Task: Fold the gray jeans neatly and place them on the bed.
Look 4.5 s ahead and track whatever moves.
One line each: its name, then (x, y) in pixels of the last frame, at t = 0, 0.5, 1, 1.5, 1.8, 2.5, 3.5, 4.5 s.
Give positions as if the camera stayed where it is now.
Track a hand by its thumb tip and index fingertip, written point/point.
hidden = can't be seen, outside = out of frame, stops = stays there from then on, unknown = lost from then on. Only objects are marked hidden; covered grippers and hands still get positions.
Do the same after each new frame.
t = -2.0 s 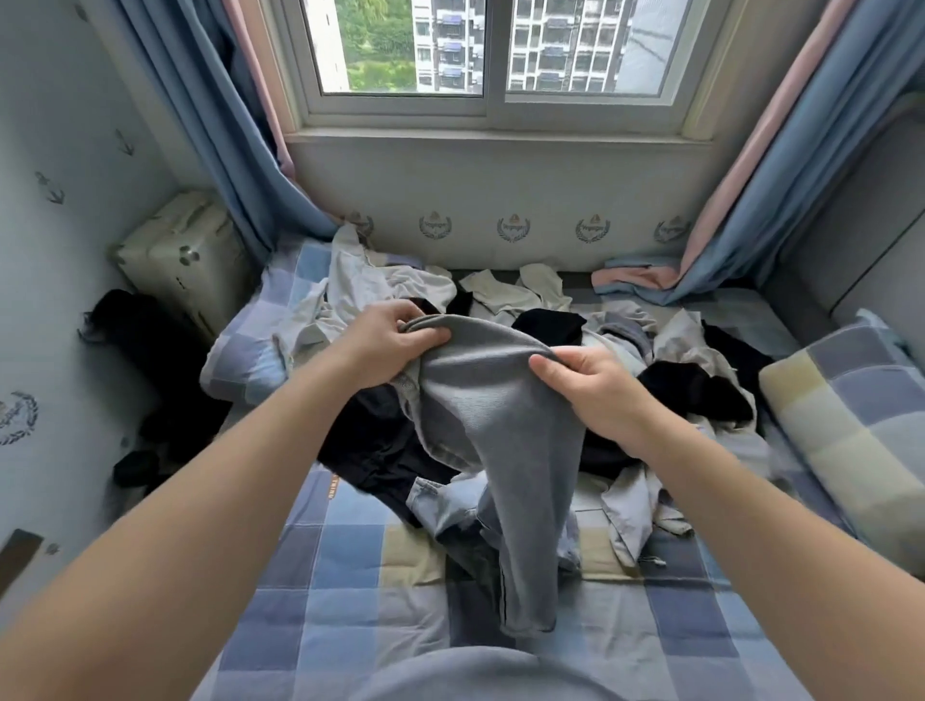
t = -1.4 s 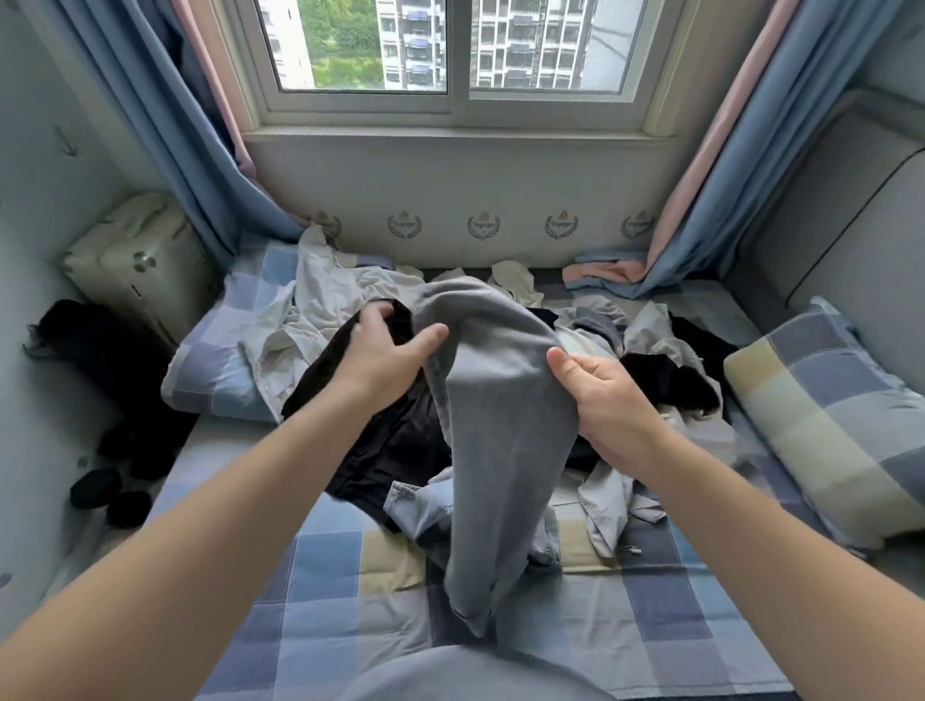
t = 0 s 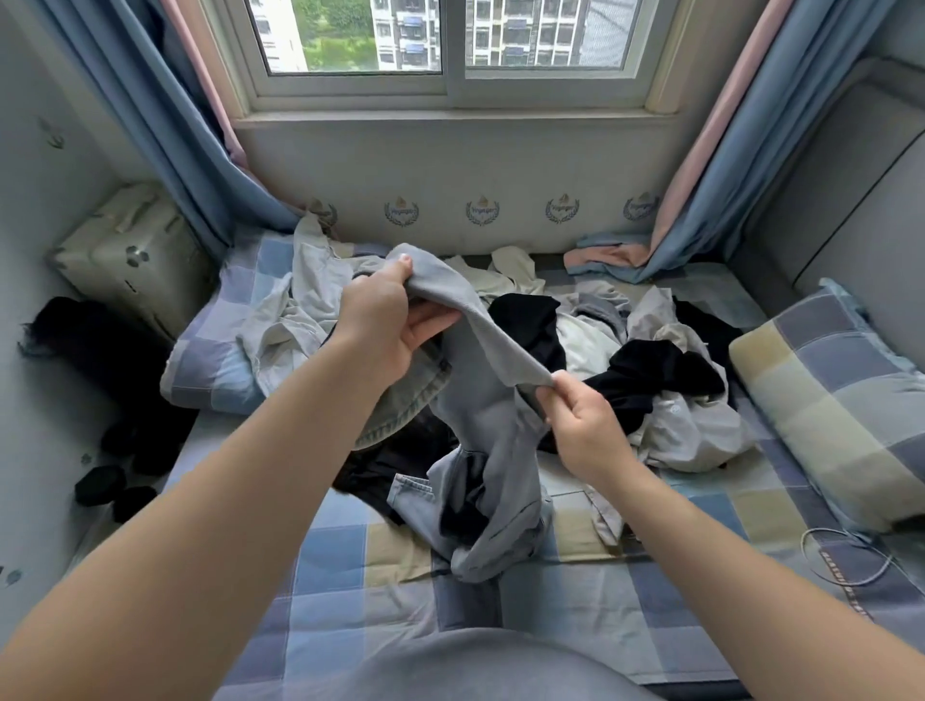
gray jeans: (488, 419) (543, 479) (510, 466) (518, 485) (529, 468) (566, 508) (505, 440) (500, 462)
left hand: (410, 265)/(415, 273) (517, 377)/(522, 351) (500, 295)/(514, 338) (525, 365)/(518, 352) (516, 338)/(525, 362) (532, 397)/(516, 352) (483, 333)/(477, 365) (484, 374)/(478, 373)
right hand: (539, 388)/(537, 411) (549, 321)/(545, 353) (562, 444)/(559, 445) (571, 354)/(538, 370) (579, 424)/(565, 402) (567, 357)/(549, 387) (599, 419)/(601, 428) (603, 400)/(589, 387)

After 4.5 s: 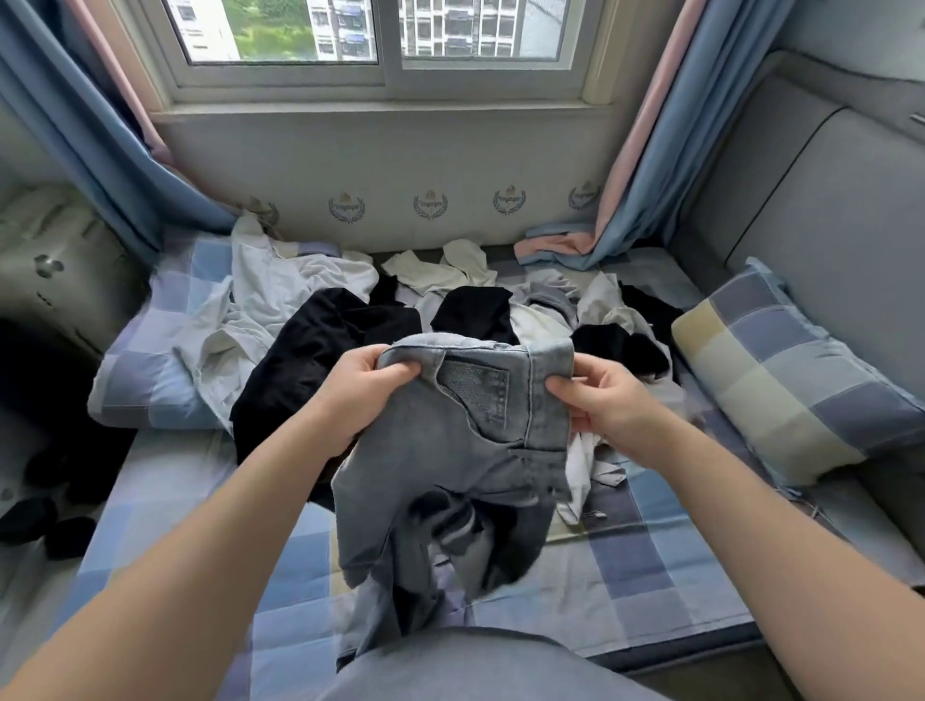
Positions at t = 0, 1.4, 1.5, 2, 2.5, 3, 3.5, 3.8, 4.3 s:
gray jeans: (448, 455) (504, 485) (499, 481) (442, 469) (430, 510) (422, 513) (415, 499) (387, 443) (281, 130)
left hand: (427, 369)/(422, 368) (450, 341)/(430, 363) (449, 334)/(429, 353) (301, 326)/(327, 320) (191, 449)/(209, 443) (242, 430)/(251, 426) (228, 426)/(244, 422) (175, 294)/(172, 299) outside
right hand: (544, 386)/(531, 373) (488, 327)/(499, 351) (485, 336)/(494, 349) (581, 360)/(565, 363) (576, 364)/(557, 360) (567, 365)/(531, 354) (532, 374)/(527, 362) (523, 251)/(516, 247) outside

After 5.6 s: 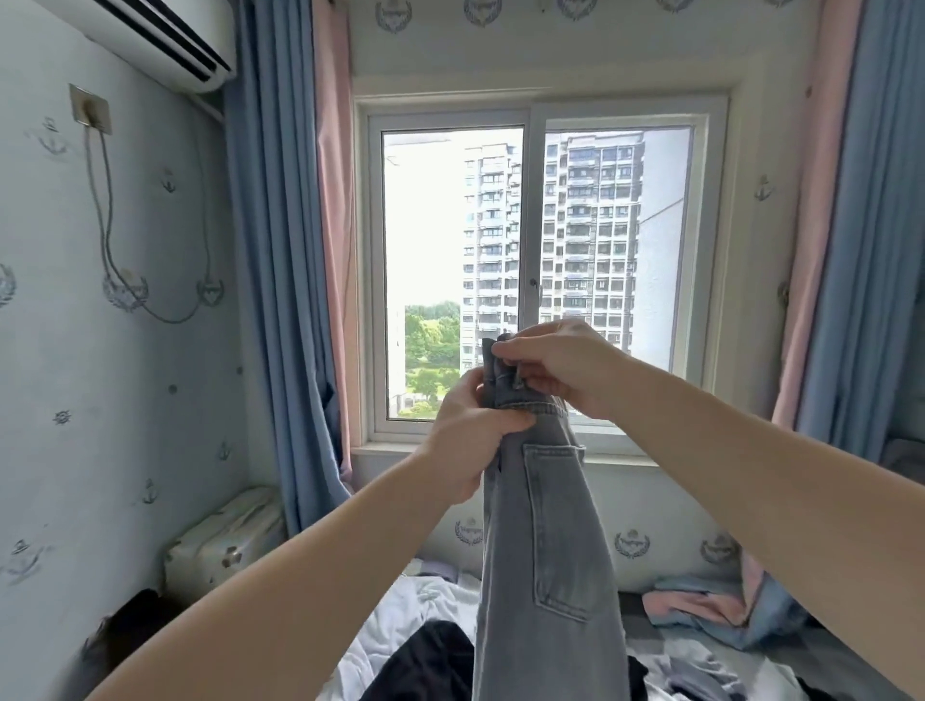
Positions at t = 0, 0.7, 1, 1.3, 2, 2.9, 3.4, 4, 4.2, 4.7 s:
gray jeans: (546, 549) (454, 513) (412, 481) (391, 464) (405, 557) outside outside outside outside outside
left hand: (530, 423)/(520, 381) (330, 355)/(351, 320) (249, 310)/(250, 290) (135, 217)/(162, 242) unknown
right hand: (493, 352)/(496, 356) (428, 353)/(413, 382) (365, 291)/(375, 302) (287, 216)/(299, 233) unknown

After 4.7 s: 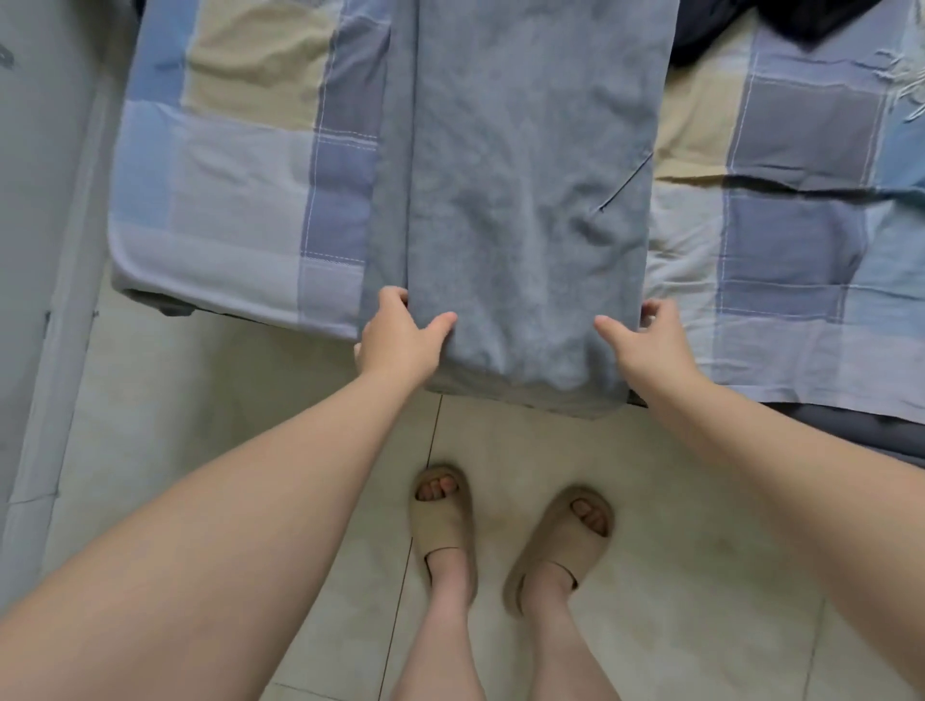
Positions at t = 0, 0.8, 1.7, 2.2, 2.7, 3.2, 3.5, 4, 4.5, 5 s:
gray jeans: (520, 188) (514, 187) (509, 213) (531, 239) outside (628, 696) (577, 248) (546, 94) (538, 138) (535, 171)
left hand: (448, 311)/(412, 306) (352, 327)/(352, 333) (353, 410)/(360, 404) outside outside unknown
right hand: (594, 315)/(624, 312) (551, 359)/(556, 373) (552, 425)/(560, 416) outside unknown

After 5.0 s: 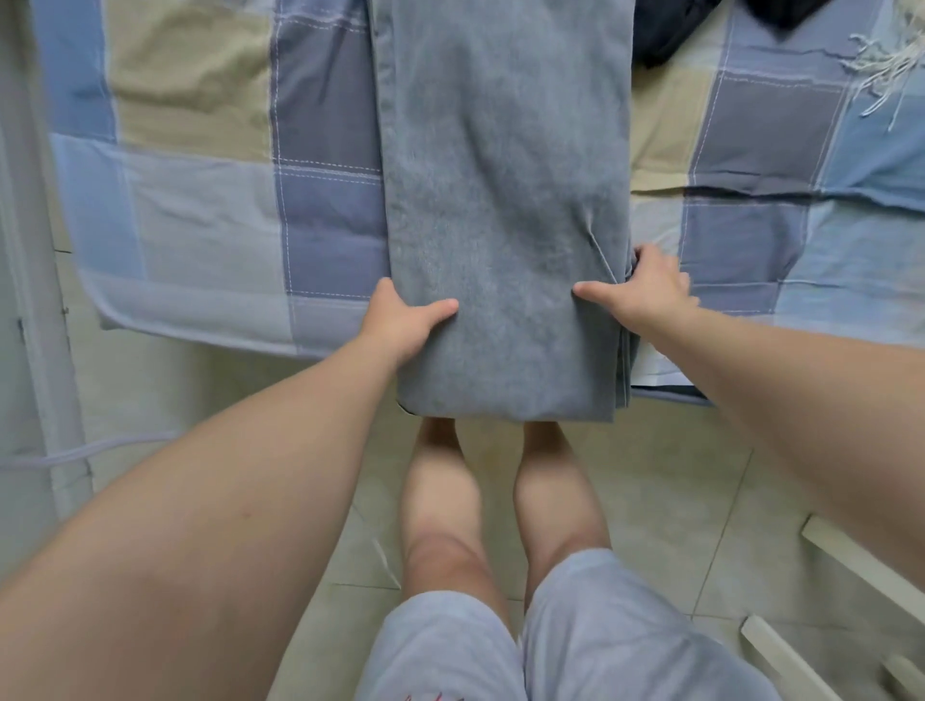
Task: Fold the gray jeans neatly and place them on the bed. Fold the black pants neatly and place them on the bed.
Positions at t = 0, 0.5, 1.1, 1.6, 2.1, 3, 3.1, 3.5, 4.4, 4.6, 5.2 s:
gray jeans: (506, 202) (506, 265) (523, 188) (535, 61) (512, 122) (396, 214) (324, 236) (170, 210) (135, 215) stops
left hand: (457, 301)/(415, 288) (441, 423)/(428, 410) (382, 403)/(385, 415) outside (479, 98)/(441, 13) (237, 177)/(232, 187) (155, 194)/(160, 199) (23, 203)/(40, 208) (35, 247)/outside outside unknown
right hand: (569, 286)/(618, 266) (581, 409)/(598, 396) (727, 390)/(722, 391) outside (538, 80)/(570, 7) (486, 193)/(493, 162) (410, 221)/(427, 192) (246, 218)/(267, 195) (183, 286)/(172, 148) (153, 247)/outside unknown

